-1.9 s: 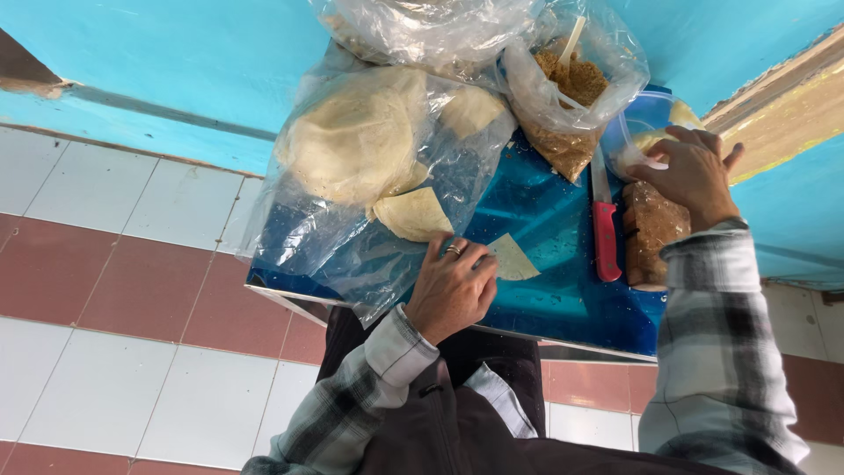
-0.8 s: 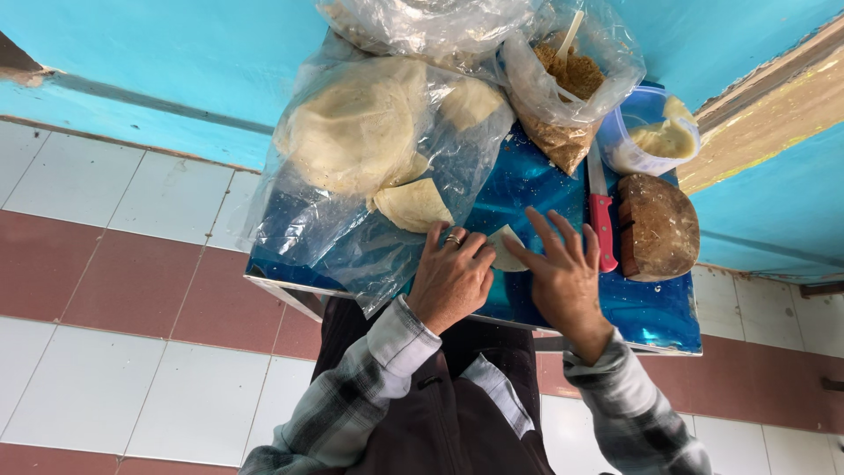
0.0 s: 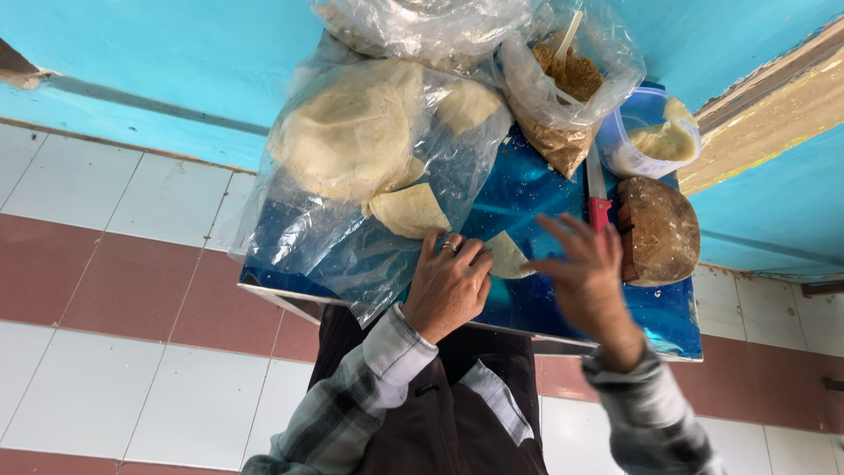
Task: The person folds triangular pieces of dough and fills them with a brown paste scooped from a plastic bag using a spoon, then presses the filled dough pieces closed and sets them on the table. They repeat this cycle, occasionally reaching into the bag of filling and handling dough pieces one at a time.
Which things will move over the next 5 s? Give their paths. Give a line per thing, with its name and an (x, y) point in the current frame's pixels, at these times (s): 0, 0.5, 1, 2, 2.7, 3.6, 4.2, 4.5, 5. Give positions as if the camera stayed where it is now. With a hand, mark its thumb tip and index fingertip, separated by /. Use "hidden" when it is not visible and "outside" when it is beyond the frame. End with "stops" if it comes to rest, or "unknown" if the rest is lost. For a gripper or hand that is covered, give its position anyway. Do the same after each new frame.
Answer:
small white plastic spoon: hidden hidden (575, 71) (579, 87) (520, 251) (571, 210) (580, 90) (592, 87) (564, 179)
left hand: (484, 272)/(483, 262) (485, 277)/(487, 262) (483, 268)/(483, 252) (482, 259)/(464, 253) (478, 259)/(475, 242) stops
right hand: (559, 264)/(527, 258) (561, 76)/(564, 73) (589, 81)/(579, 72) (602, 78)/(602, 74) (543, 256)/(540, 248) (599, 228)/(599, 234) (604, 80)/(604, 74) (618, 84)/(619, 82) (598, 181)/(591, 174)

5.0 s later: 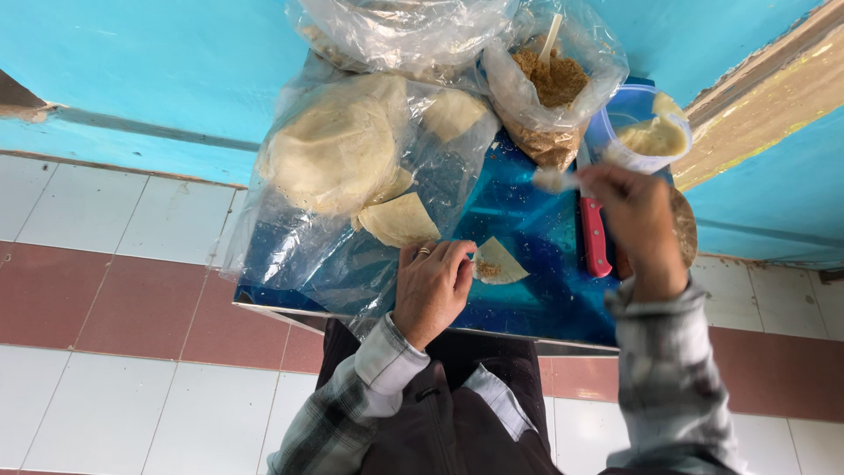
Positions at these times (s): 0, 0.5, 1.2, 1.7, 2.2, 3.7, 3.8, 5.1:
triangular dough wrapper: (498, 263) (498, 263) (503, 263) (501, 262) (502, 261) (492, 247) stops
small white plastic spoon: (557, 179) (504, 272) hidden hidden hidden hidden hidden hidden
left hand: (470, 263)/(470, 251) (469, 263)/(471, 249) (485, 277)/(488, 264) (479, 281)/(487, 273) (480, 281)/(486, 273) (479, 253)/(477, 249) (478, 267)/(477, 262) (478, 244)/(479, 245)
right hand: (590, 180)/(583, 174) (544, 281)/(532, 266) (551, 196)/(561, 190) (521, 273)/(531, 262) (516, 273)/(530, 260) (493, 270)/(489, 262) (493, 264)/(491, 256) (495, 259)/(496, 251)

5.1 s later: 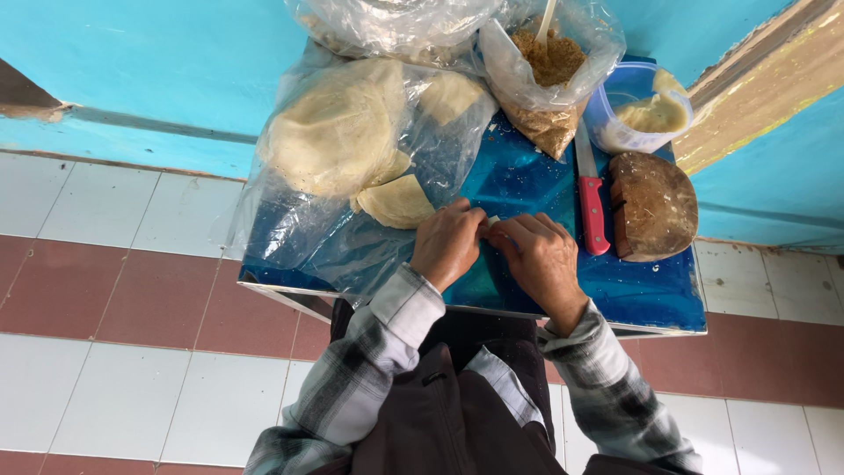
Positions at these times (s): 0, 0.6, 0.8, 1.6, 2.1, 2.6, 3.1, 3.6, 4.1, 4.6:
left hand: (478, 227)/(479, 227) (476, 234)/(479, 229) (482, 227)/(484, 222) (503, 236)/(503, 229) (522, 292)/(510, 268) (508, 273)/(492, 261) (416, 251)/(409, 215) (412, 251)/(405, 214) (410, 252)/(402, 220) (413, 197)/(401, 193)
right hand: (494, 241)/(495, 233) (499, 229)/(499, 224) (506, 229)/(500, 220) outside (413, 227)/(408, 204) (415, 212)/(414, 200) (422, 199)/(422, 191) (425, 209)/(419, 198) (418, 196)/(417, 187) (428, 198)/(426, 190)

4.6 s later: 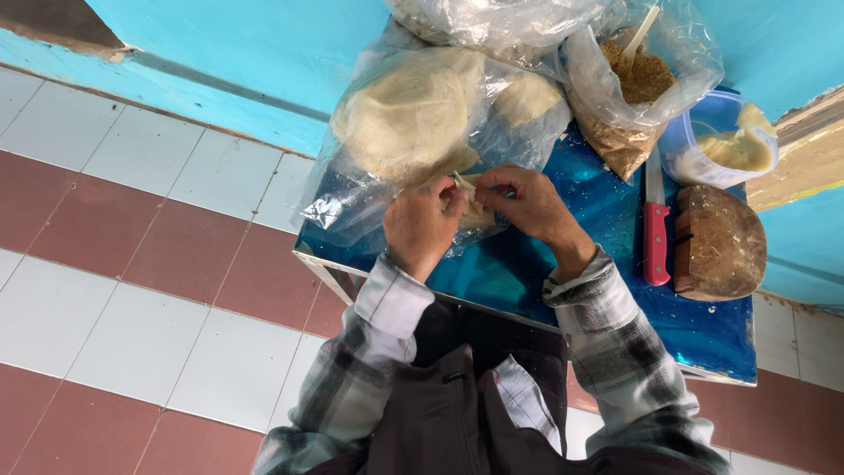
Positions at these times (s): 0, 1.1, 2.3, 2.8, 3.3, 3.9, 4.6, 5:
triangular dough wrapper: (467, 189) (473, 192) (530, 170) (561, 273) (553, 279) (553, 279) (545, 294) (552, 318)
left hand: (466, 195)/(454, 189) (471, 191)/(458, 191) (444, 197)/(442, 195) (428, 217)/(429, 185) (526, 310)/(530, 288) (518, 304)/(519, 290) (543, 284)/(535, 281) (546, 309)/(549, 290)
right hand: (479, 198)/(477, 189) (484, 194)/(478, 188) (561, 170)/(555, 168) (553, 311)/(545, 272) (662, 174)/(690, 166) (679, 178)/(703, 162) (550, 314)/(575, 264) (577, 311)/(572, 274)

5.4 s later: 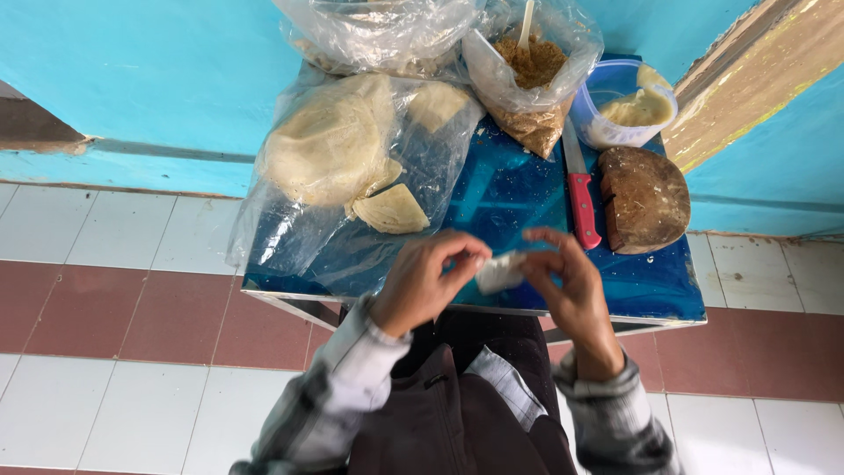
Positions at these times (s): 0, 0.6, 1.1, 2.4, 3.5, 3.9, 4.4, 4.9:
triangular dough wrapper: (500, 272) (492, 260) stops
left hand: (482, 262)/(484, 256) (464, 280)/(471, 272) (465, 283)/(472, 275) (467, 280)/(467, 275) (468, 284)/(470, 277) (468, 288)/(468, 284) stops
right hand: (529, 265)/(535, 233) (527, 275)/(503, 245) (539, 260)/(506, 240) (549, 241)/(525, 228) (662, 98)/(633, 91) (680, 125)/(649, 126) (540, 279)/(496, 257) (590, 80)/(582, 67)

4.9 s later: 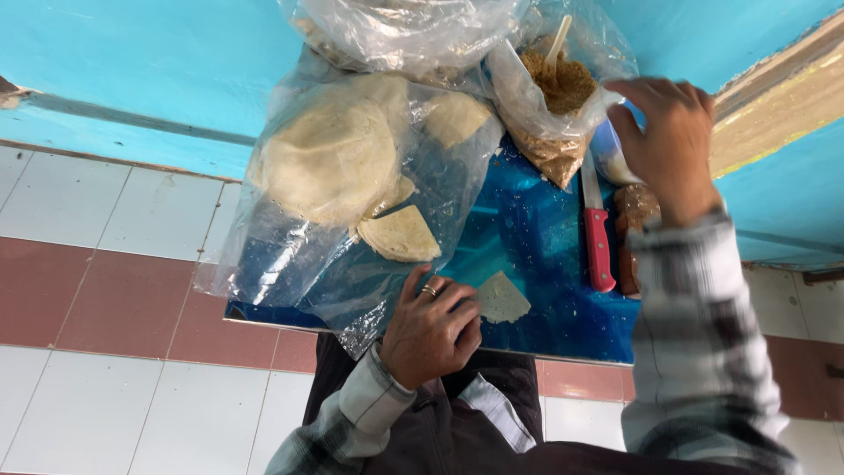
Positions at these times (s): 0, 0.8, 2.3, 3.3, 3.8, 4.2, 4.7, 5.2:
small white plastic spoon: hidden hidden (556, 111) (536, 102) (573, 93) (572, 95) (539, 238) (506, 294)
left hand: (474, 321)/(471, 318) (477, 323)/(472, 319) (478, 323)/(475, 318) (472, 303)/(466, 297) (479, 305)/(468, 298) (478, 305)/(467, 298) (472, 302)/(466, 295) (483, 306)/(482, 282)
right hand: (617, 112)/(610, 97) (575, 46)/(557, 33) (572, 90)/(568, 88) (555, 84)/(537, 88) (602, 89)/(597, 83) (607, 92)/(601, 85) (578, 240)/(568, 231) (540, 299)/(530, 290)

